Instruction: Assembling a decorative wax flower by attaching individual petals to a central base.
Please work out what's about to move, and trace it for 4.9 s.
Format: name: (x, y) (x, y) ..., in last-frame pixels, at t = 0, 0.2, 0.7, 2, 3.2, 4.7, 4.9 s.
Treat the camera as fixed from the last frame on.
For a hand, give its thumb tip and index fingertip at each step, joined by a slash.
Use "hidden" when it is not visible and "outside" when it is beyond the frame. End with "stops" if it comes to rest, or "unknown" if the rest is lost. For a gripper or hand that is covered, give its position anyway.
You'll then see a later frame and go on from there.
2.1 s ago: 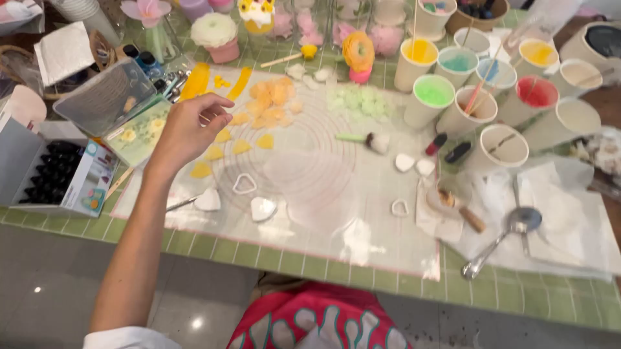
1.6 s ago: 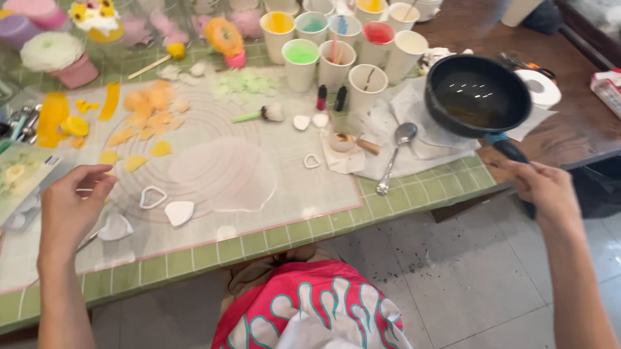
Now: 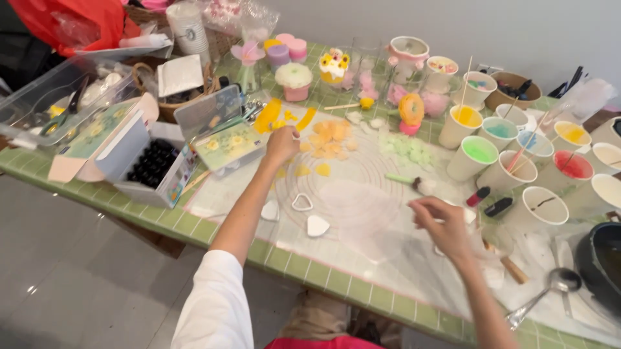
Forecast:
bunch of orange wax petals: (331, 138) (331, 138) (331, 138) (331, 138) (338, 132) (333, 110) (334, 118)
left hand: (296, 142)/(297, 136) (300, 150)/(295, 140) (316, 117)/(315, 110) (321, 112)/(317, 103) (344, 153)/(346, 114) (336, 115)/(336, 104) (339, 115)/(336, 103)
right hand: (415, 207)/(411, 206) (400, 188)/(395, 191) (399, 192)/(393, 197) (398, 190)/(392, 196) stops

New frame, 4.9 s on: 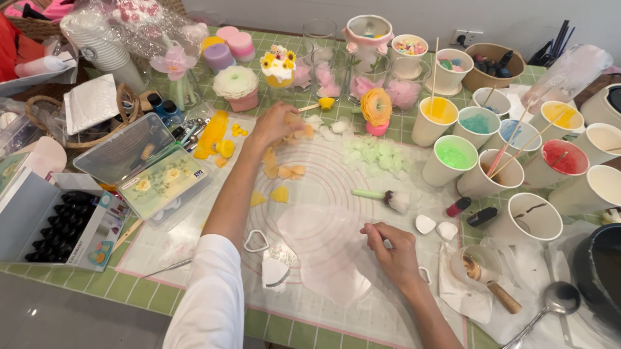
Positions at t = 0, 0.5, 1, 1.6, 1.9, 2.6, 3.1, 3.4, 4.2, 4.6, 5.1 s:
yellow wax strip: (257, 133) (257, 133) (257, 133) (257, 133) (257, 133) (229, 115) (227, 122) (215, 130) stops
small yellow wax bud: (225, 148) (225, 148) (225, 148) (225, 148) (225, 148) (225, 148) (243, 128) (252, 118) stops
left hand: (302, 128)/(296, 113) (274, 152)/(261, 143) (272, 157)/(270, 147) (262, 119)/(257, 107) (250, 137)/(247, 134) (215, 119)/(217, 118) (229, 134)/(230, 129) (249, 121)/(253, 111) (275, 164)/(278, 154) (267, 136)/(260, 123) (275, 174)/(276, 169)

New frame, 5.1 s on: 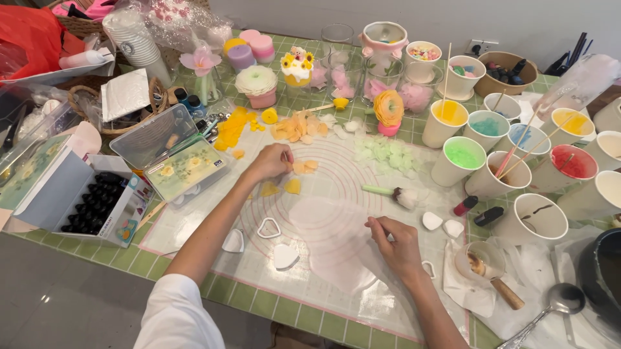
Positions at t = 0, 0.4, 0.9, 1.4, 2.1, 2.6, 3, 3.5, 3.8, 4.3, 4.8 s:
bunch of yellow wax petals: (270, 190) (270, 190) (270, 190) (270, 190) (270, 190) (273, 190) (250, 199) (230, 193) (222, 204) (211, 219) (226, 201)
left hand: (288, 169)/(289, 164) (288, 135)/(284, 123) (314, 176)/(316, 165) (309, 136)/(309, 125) (309, 154)/(311, 150) (297, 179)/(293, 170) (268, 185)/(267, 177) (258, 172)/(252, 163) (248, 191)/(246, 179) (236, 204)/(232, 194) (245, 182)/(240, 173)
right hand: (371, 221)/(369, 223) (371, 218)/(370, 222) (371, 218)/(369, 222) (372, 216)/(371, 220) (373, 216)/(370, 221) (371, 216)/(370, 221) (372, 215)/(370, 220) (373, 213)/(370, 219) (372, 213)/(370, 218) (374, 211)/(372, 216) (379, 209)/(376, 215)

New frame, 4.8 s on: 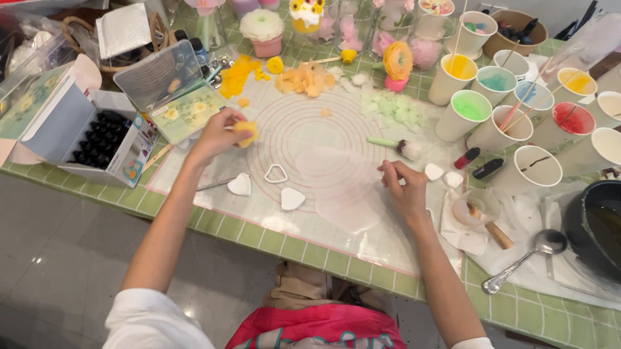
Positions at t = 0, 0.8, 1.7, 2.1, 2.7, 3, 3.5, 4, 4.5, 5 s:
clear plastic hinged case: (175, 97) (175, 97) (175, 97) (175, 97) (175, 97) (175, 97) (175, 97) (175, 97) (175, 97) (161, 80)
white petal outline cutter: (276, 174) (276, 174) (276, 174) (276, 174) (276, 174) (276, 174) (277, 169) (258, 192) stops
white petal mold: (240, 184) (240, 184) hidden hidden hidden hidden hidden (239, 181) (221, 183) (221, 183)
metal needle tool: (215, 184) (215, 184) (215, 184) (215, 184) (215, 184) (215, 184) (215, 184) (179, 181) (188, 188) (188, 188)
bunch of yellow wax petals: (245, 133) (344, 104) (326, 65) (350, 111) (358, 115) stops
left hand: (250, 133)/(244, 124) (342, 112)/(341, 103) (323, 72)/(319, 61) (346, 112)/(350, 105) (315, 121)/(323, 114) (320, 110)/(326, 103) (277, 176)/(275, 167) (253, 188)/(252, 172) (196, 141)/(183, 127) (187, 123)/(171, 123)
right hand: (386, 162)/(382, 169) (383, 165)/(380, 172) (384, 164)/(381, 170) (385, 161)/(381, 168) (405, 150)/(397, 160) (403, 153)/(395, 162) (401, 152)/(393, 161) (406, 157)/(400, 165) (401, 157)/(396, 166) (389, 155)/(385, 161)

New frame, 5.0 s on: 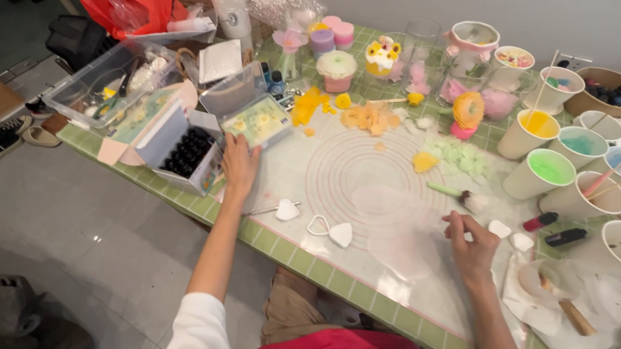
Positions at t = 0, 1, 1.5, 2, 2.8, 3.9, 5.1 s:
orange wax flower: (468, 111) (468, 111) (468, 111) (468, 111) (468, 111) (447, 84) (460, 121)
clear plastic hinged case: (247, 110) (234, 113) stops
left hand: (259, 149)/(246, 147) (300, 156)/(300, 153) (301, 157)/(301, 156) (283, 105)/(287, 96) (350, 104)/(353, 101) (437, 78)/(440, 74) (442, 102)/(454, 102)
right hand: (453, 213)/(447, 219) (442, 220)/(434, 226) (440, 216)/(433, 223) (436, 215)/(431, 222) (432, 221)/(426, 228) (425, 220)/(421, 226) (481, 137)/(475, 117)

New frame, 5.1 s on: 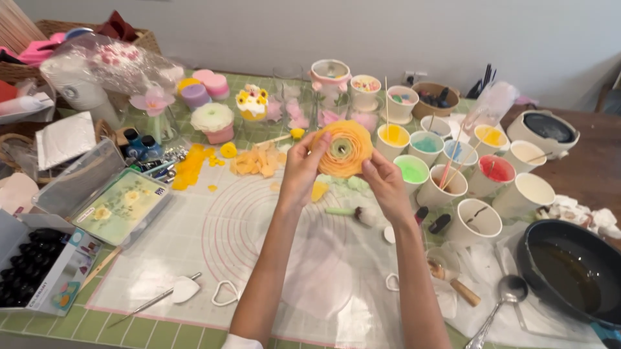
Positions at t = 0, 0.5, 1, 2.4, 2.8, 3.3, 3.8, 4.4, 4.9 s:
orange wax flower: (343, 148) (348, 153) (347, 156) (347, 170) (346, 176) (363, 154) (366, 160) (360, 168) (358, 171)
left hand: (324, 136)/(334, 133) (331, 140)/(340, 138) (327, 138)/(339, 140) (331, 140)/(344, 148) (339, 145)/(344, 154) (349, 156)/(351, 141) (350, 163)/(353, 145) (341, 145)/(352, 148) (340, 145)/(350, 153)
right hand: (364, 160)/(354, 143) (360, 165)/(356, 143) (364, 165)/(360, 143) (357, 179)/(350, 153) (356, 185)/(349, 155) (396, 142)/(370, 137) (402, 142)/(369, 138) (390, 146)/(366, 146) (389, 147)/(365, 150)

